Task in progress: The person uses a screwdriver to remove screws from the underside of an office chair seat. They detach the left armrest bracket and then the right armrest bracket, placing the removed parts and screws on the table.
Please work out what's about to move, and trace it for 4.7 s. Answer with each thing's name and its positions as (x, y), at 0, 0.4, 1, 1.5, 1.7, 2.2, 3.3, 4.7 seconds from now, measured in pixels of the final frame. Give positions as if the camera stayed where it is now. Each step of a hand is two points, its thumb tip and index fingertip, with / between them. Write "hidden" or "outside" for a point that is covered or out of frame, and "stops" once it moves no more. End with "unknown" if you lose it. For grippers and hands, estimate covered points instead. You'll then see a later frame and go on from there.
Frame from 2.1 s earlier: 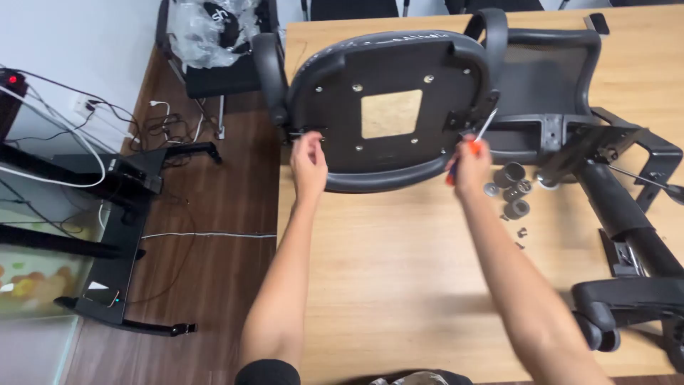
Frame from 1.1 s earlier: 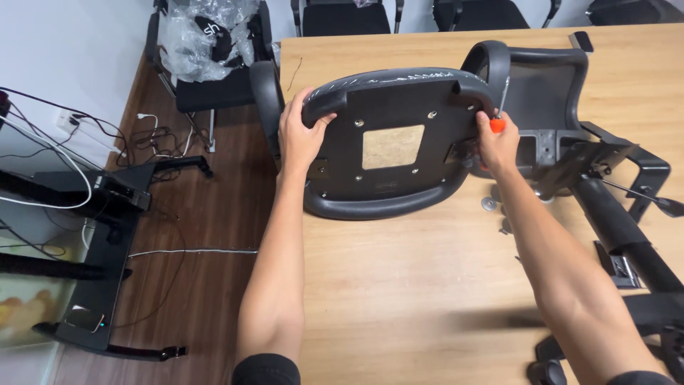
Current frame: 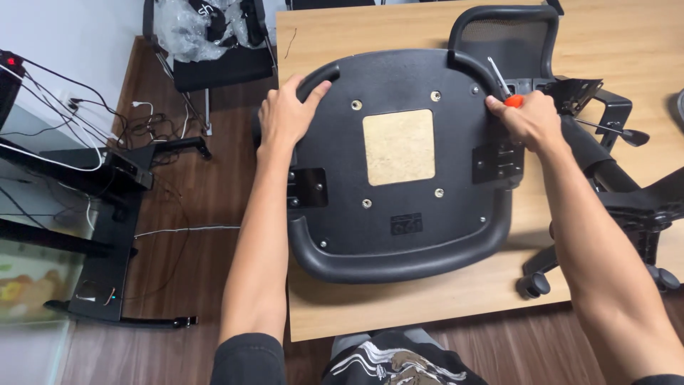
black office chair seat: (400, 169) (422, 188) (425, 202) (421, 192) (424, 186) (417, 197) (404, 190) (396, 186)
orange and blue screwdriver: (514, 102) (517, 120) (500, 131) (397, 116) (383, 115) (351, 148) (335, 148) (330, 158)
left hand: (327, 84)/(308, 80) (349, 105)/(335, 109) (340, 128)/(330, 135) (321, 150)/(313, 137) (323, 161)/(316, 143) (350, 195)/(346, 186) (347, 187)/(346, 186) (343, 182)/(346, 183)
right hand: (487, 102)/(513, 128) (493, 121)/(521, 142) (483, 140)/(506, 145) (405, 126)/(402, 107) (381, 120)/(386, 100) (345, 144)/(356, 120) (319, 138)/(345, 124) (315, 116)/(347, 136)

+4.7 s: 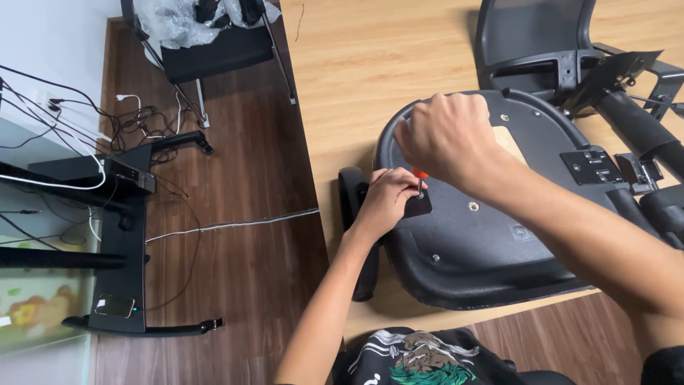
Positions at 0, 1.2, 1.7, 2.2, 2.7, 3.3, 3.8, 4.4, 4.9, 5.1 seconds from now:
left hand: (416, 189)/(419, 189) (418, 182)/(420, 175) (425, 179)/(430, 162) (419, 180)/(416, 162) (429, 177)/(416, 154) (424, 174)/(416, 160) (421, 181)/(416, 163) (420, 181)/(413, 176) (422, 179)/(416, 163) (432, 172)/(420, 149)
right hand: (400, 122)/(439, 144) (398, 167)/(405, 141) (409, 163)/(422, 139) (396, 159)/(416, 143) (388, 158)/(407, 143) (403, 171)/(399, 141) (405, 167)/(403, 146) (401, 162)/(417, 144) (430, 179)/(403, 153) (405, 159)/(424, 138)

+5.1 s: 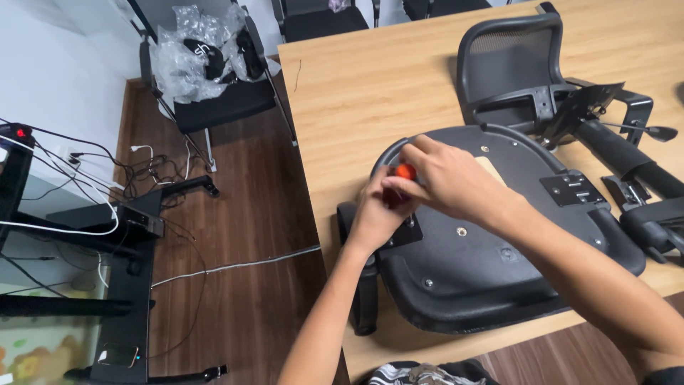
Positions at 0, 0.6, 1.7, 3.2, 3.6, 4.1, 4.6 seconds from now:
orange and blue screwdriver: (404, 184) (408, 186) (408, 192) (389, 144) (386, 144) (402, 155) (395, 188)
small dark screw: (409, 222) (412, 223) (411, 222) (348, 187) (347, 188) (345, 190) (342, 193)
left hand: (419, 198)/(406, 177) (419, 202)/(407, 186) (416, 205)/(405, 196) (345, 188)/(347, 186) (343, 191)/(346, 185) (371, 187)/(372, 182) (384, 224)/(382, 210)
right hand: (390, 187)/(406, 168) (386, 190)/(399, 168) (409, 205)/(393, 181) (391, 146)/(405, 131) (389, 148)/(402, 132) (407, 151)/(409, 126) (389, 182)/(392, 157)

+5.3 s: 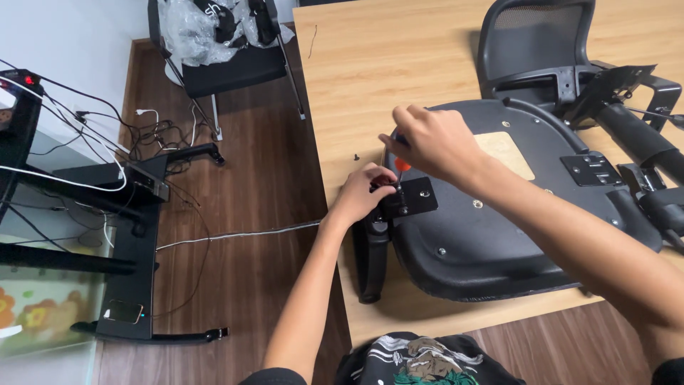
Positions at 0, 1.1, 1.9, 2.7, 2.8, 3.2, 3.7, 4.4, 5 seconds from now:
orange and blue screwdriver: (402, 158) (394, 169) (377, 171) (389, 167) (385, 168) (389, 175) (389, 174) (381, 176) (385, 165)
left hand: (393, 190)/(392, 180) (395, 157)/(395, 162) (393, 179)/(396, 161) (393, 158)/(393, 160) (394, 158)/(391, 157) (392, 168)/(390, 163) (390, 163)/(391, 163) (394, 175)/(398, 164) (389, 197)/(392, 191)
right hand: (381, 140)/(404, 128) (371, 147)/(392, 139) (365, 179)/(363, 165) (385, 158)/(376, 149) (391, 168)/(369, 161) (386, 169)/(376, 153) (380, 162)/(385, 149) (389, 182)/(376, 181) (388, 163)/(366, 156)

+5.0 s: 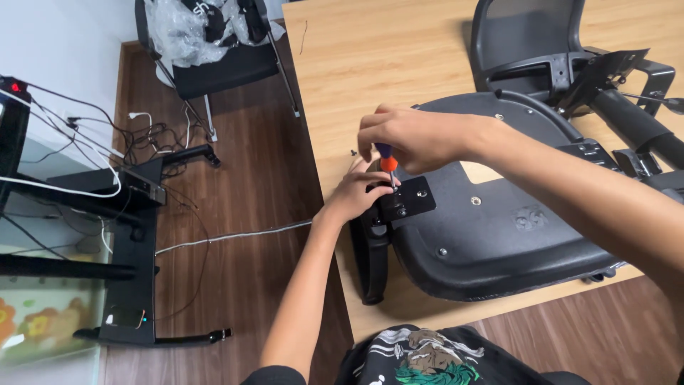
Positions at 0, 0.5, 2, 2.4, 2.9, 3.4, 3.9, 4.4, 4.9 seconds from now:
orange and blue screwdriver: (387, 160) (393, 153) (396, 158) (385, 156) (380, 116) (371, 122) (372, 117) (400, 132) (422, 175)
small dark screw: (394, 189) (396, 187) (394, 188) (397, 185) (372, 153) (355, 161) (353, 163) (359, 151) (359, 151)
left hand: (391, 192)/(393, 187) (398, 194)/(392, 186) (398, 197)/(392, 185) (398, 192)/(391, 185) (372, 157)/(368, 149) (354, 163)/(354, 158) (346, 169)/(350, 162) (369, 172)/(374, 161) (400, 204)/(379, 145)
right hand: (391, 158)/(368, 152) (385, 136)/(375, 133) (372, 146)/(386, 123) (378, 152)/(370, 137) (372, 104)/(377, 89) (371, 125)/(377, 109) (371, 121)/(376, 106) (405, 121)/(406, 108) (419, 164)/(421, 148)

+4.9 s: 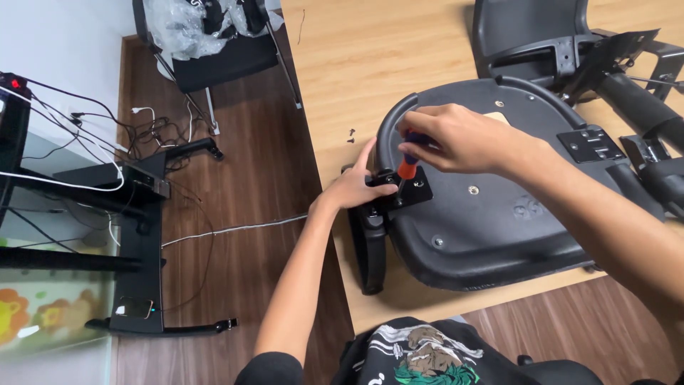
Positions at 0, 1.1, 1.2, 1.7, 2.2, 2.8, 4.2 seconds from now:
orange and blue screwdriver: (409, 163) (394, 185) (394, 186) (393, 191) (377, 195) (385, 189) (399, 191)
small dark screw: (399, 201) (400, 211) (401, 212) (401, 215) (398, 214) (395, 212) (397, 218)
left hand: (394, 192)/(373, 135) (396, 161)/(393, 149) (396, 160)/(392, 146) (392, 164)/(388, 160) (381, 168)/(379, 153) (386, 171)/(385, 168) (391, 168)/(392, 166)
right hand: (406, 151)/(409, 136) (365, 157)/(399, 151) (362, 153)/(400, 154) (367, 173)/(397, 164) (386, 201)/(375, 194) (401, 184)/(381, 190) (369, 176)/(400, 157)

